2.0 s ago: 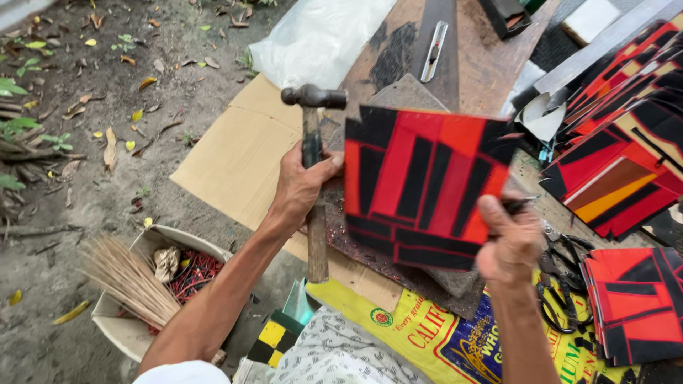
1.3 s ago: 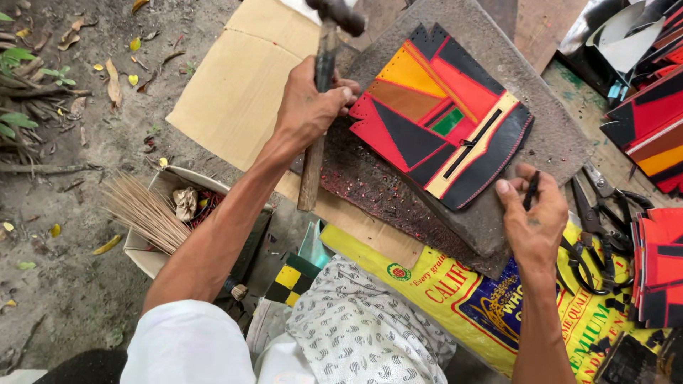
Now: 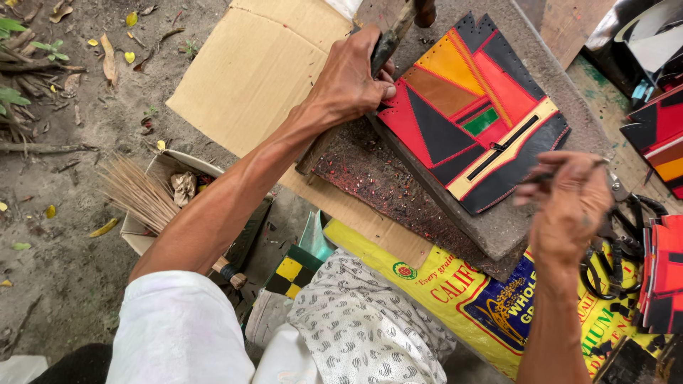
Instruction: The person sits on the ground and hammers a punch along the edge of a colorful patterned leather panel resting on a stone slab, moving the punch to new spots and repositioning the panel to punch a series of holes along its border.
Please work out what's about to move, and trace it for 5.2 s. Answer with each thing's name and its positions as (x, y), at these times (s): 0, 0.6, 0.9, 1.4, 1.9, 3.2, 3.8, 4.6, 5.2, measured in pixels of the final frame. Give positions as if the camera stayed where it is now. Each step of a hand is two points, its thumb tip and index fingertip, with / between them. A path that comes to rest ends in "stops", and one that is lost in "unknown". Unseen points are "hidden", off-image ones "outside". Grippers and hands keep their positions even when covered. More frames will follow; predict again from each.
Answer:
ball-peen hammer with wooden handle: (388, 45) (394, 62) (388, 47) (362, 38) (386, 58) (406, 32) outside (374, 62) (380, 65)
slim dark metal hole punch: (560, 173) (431, 101) (422, 104) (415, 101) (411, 100) (403, 99) (402, 98) (420, 99) (418, 100)
left hand: (396, 82)/(382, 58) (398, 89)/(385, 68) (402, 69)/(383, 51) (379, 59)/(346, 62) (395, 82)/(359, 80) (398, 62)/(362, 46) (432, 12)/(412, 16) (371, 87)/(337, 79) (377, 90)/(345, 71)
right hand: (581, 160)/(547, 166) (425, 96)/(423, 99) (414, 99)/(414, 105) (406, 98)/(410, 105) (396, 97)/(402, 102) (383, 94)/(396, 100) (381, 93)/(396, 98) (407, 92)/(409, 97) (403, 96)/(408, 102)

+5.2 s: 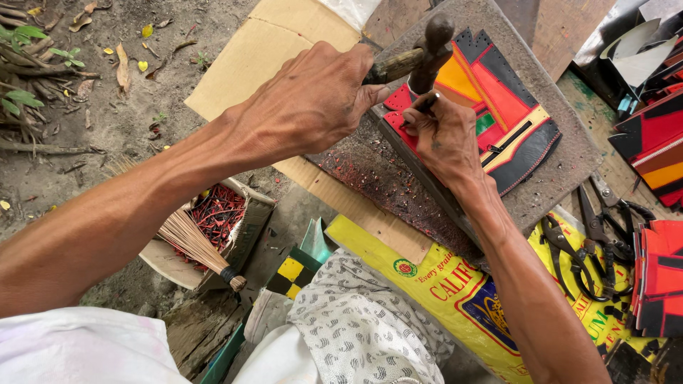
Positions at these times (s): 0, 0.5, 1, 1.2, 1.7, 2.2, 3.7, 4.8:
ball-peen hammer with wooden handle: (386, 69) (407, 66) (403, 72) (412, 70) (417, 42) (429, 28) (363, 97) (437, 57)
slim dark metal hole punch: (422, 107) (423, 105) (422, 108) (424, 107) (418, 105) (417, 102) (437, 113) (430, 105)
left hand: (383, 92)/(353, 75) (406, 96)/(367, 76) (396, 100)/(362, 83) (410, 98)/(372, 82) (419, 63)/(385, 54) (415, 69)/(390, 47) (364, 118)/(338, 112) (425, 87)/(397, 71)
right hand: (408, 103)/(412, 108) (410, 97)/(411, 108) (412, 99)/(415, 110) (406, 102)/(411, 109) (400, 97)/(411, 105) (398, 101)/(411, 108) (423, 100)/(424, 110) (411, 100)/(417, 106)

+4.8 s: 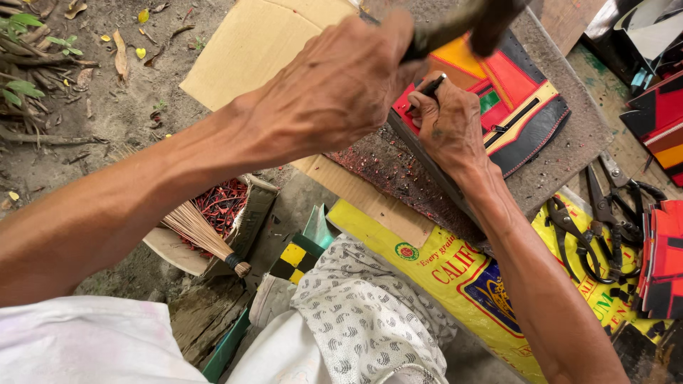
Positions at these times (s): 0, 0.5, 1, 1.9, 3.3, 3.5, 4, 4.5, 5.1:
ball-peen hammer with wooden handle: (432, 37) (419, 52) (398, 68) (371, 90) hidden (411, 79) (395, 69) (377, 98) (376, 97)
slim dark metal hole punch: (428, 90) (425, 92) (421, 91) (444, 103) (429, 101) (429, 100) (429, 97) (451, 100) (450, 107)
left hand: (419, 70)/(391, 54) (400, 80)/(371, 66) outside (369, 110)/(342, 100) (417, 21)/outside (407, 85)/(390, 68) (389, 98)/(357, 95) (374, 117)/(346, 112) (369, 119)/(341, 113)
right hand: (409, 84)/(415, 90) (407, 91)/(416, 93) (403, 90)/(416, 96) (435, 92)/(433, 103) (412, 96)/(427, 100) (410, 95)/(425, 98) (411, 97)/(425, 97) (438, 90)/(443, 103) (436, 103)/(437, 112)

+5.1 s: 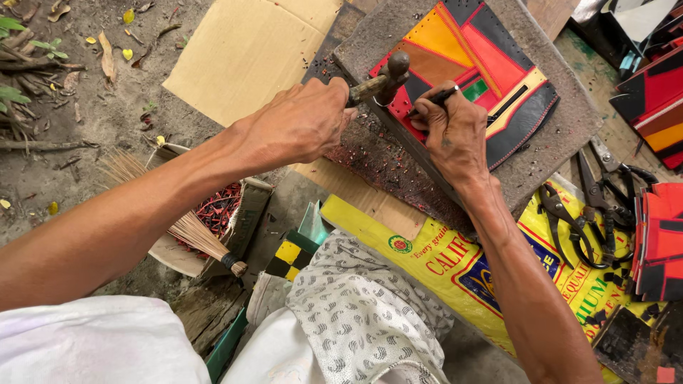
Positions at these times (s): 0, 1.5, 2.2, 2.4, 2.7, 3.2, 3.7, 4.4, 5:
ball-peen hammer with wooden handle: (360, 92) (404, 63) (369, 94) (369, 95) (370, 94) (426, 71) (463, 30) (375, 100) (375, 103)
slim dark metal hole punch: (434, 99) (420, 96) (440, 104) (440, 105) (438, 107) (431, 102) (430, 103) (430, 103) (444, 108)
left hand: (353, 114)/(325, 109) (389, 91)/(358, 83) (363, 115)/(335, 111) (361, 114)/(335, 111) (364, 116)/(336, 109) (416, 91)/(394, 78) (444, 48)/(423, 34) (372, 121)/(343, 113) (364, 122)/(336, 121)
right hand: (420, 95)/(422, 105) (403, 99)/(413, 95) (431, 100)/(430, 109) (429, 101)/(429, 110) (426, 104)/(425, 112) (416, 104)/(421, 108) (413, 99)/(421, 105) (420, 106)/(430, 109) (435, 108)/(435, 116)

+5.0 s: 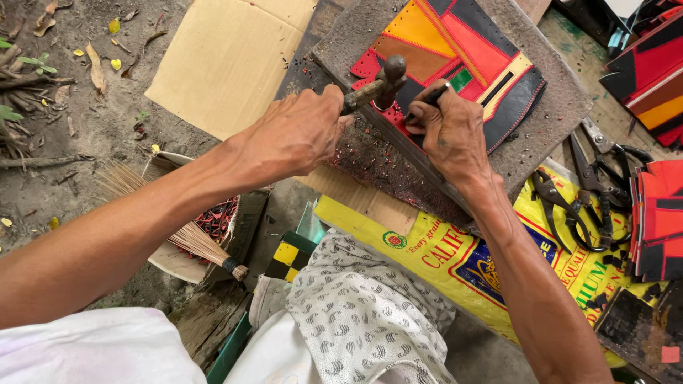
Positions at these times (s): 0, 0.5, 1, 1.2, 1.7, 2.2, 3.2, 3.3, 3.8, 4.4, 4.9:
ball-peen hammer with wooden handle: (356, 99) (349, 110) (346, 115) (337, 111) (308, 23) (337, 13) (328, 98) (330, 94) (327, 90) stops
slim dark metal hole punch: (428, 99) (429, 104) (460, 106) (548, 137) (530, 124) (534, 126) (420, 95) (415, 98) (410, 95) (403, 83) (398, 83)
colorful patchwork leather panel with zipper: (452, 73) (452, 73) (452, 73) (452, 73) (418, 64) (424, 63) (427, 53) stops
left hand: (347, 120)/(320, 120) (342, 132)/(319, 126) (338, 135)/(316, 128) (332, 129)/(310, 124) (325, 48)/(298, 36) (358, 29)/(343, 23) (329, 116)/(301, 117) (329, 112)/(299, 113) (330, 107)/(298, 112) stops
right hand: (418, 100)/(419, 108) (421, 110)/(416, 115) (446, 108)/(441, 111) (549, 123)/(541, 130) (532, 115)/(529, 120) (539, 116)/(531, 126) (407, 94)/(408, 98) (404, 98)/(405, 101) (401, 95)/(402, 99) (394, 92)/(396, 95) (389, 94)/(395, 95)

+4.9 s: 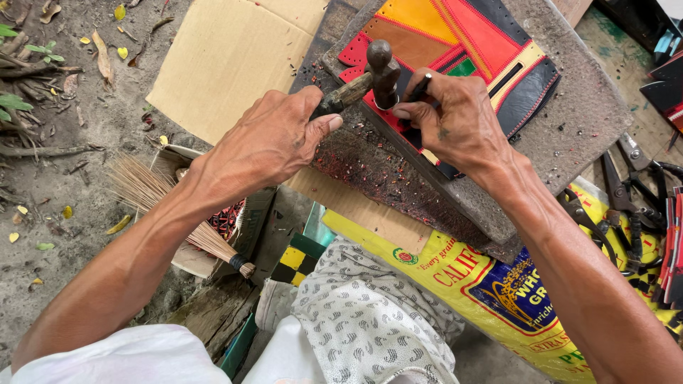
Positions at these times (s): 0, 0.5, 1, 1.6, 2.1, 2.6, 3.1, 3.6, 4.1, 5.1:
ball-peen hammer with wooden handle: (335, 100) (331, 95) (358, 102) (399, 78) (398, 75) (399, 73) (380, 45) (371, 88) (394, 56) (314, 48)
slim dark metal hole punch: (416, 93) (418, 88) (466, 103) (464, 108) (436, 103) (432, 104) (425, 100) (421, 99) (417, 98) (412, 98)
left hand: (337, 119)/(303, 121) (334, 113)/(306, 115) (362, 127)/(346, 110) (383, 109)/(378, 77) (385, 106)/(379, 75) (386, 108)/(378, 76) (384, 82)/(351, 60) (381, 120)/(350, 103) (382, 115)/(355, 88) (381, 69)/(370, 73)
right hand: (406, 105)/(411, 106) (415, 99)/(408, 99) (456, 100)/(459, 101) (451, 106)/(454, 105) (421, 103)/(425, 110) (418, 102)/(422, 108) (409, 100)/(419, 101) (404, 105)/(415, 104) (404, 106)/(414, 95) (397, 104)/(413, 102)

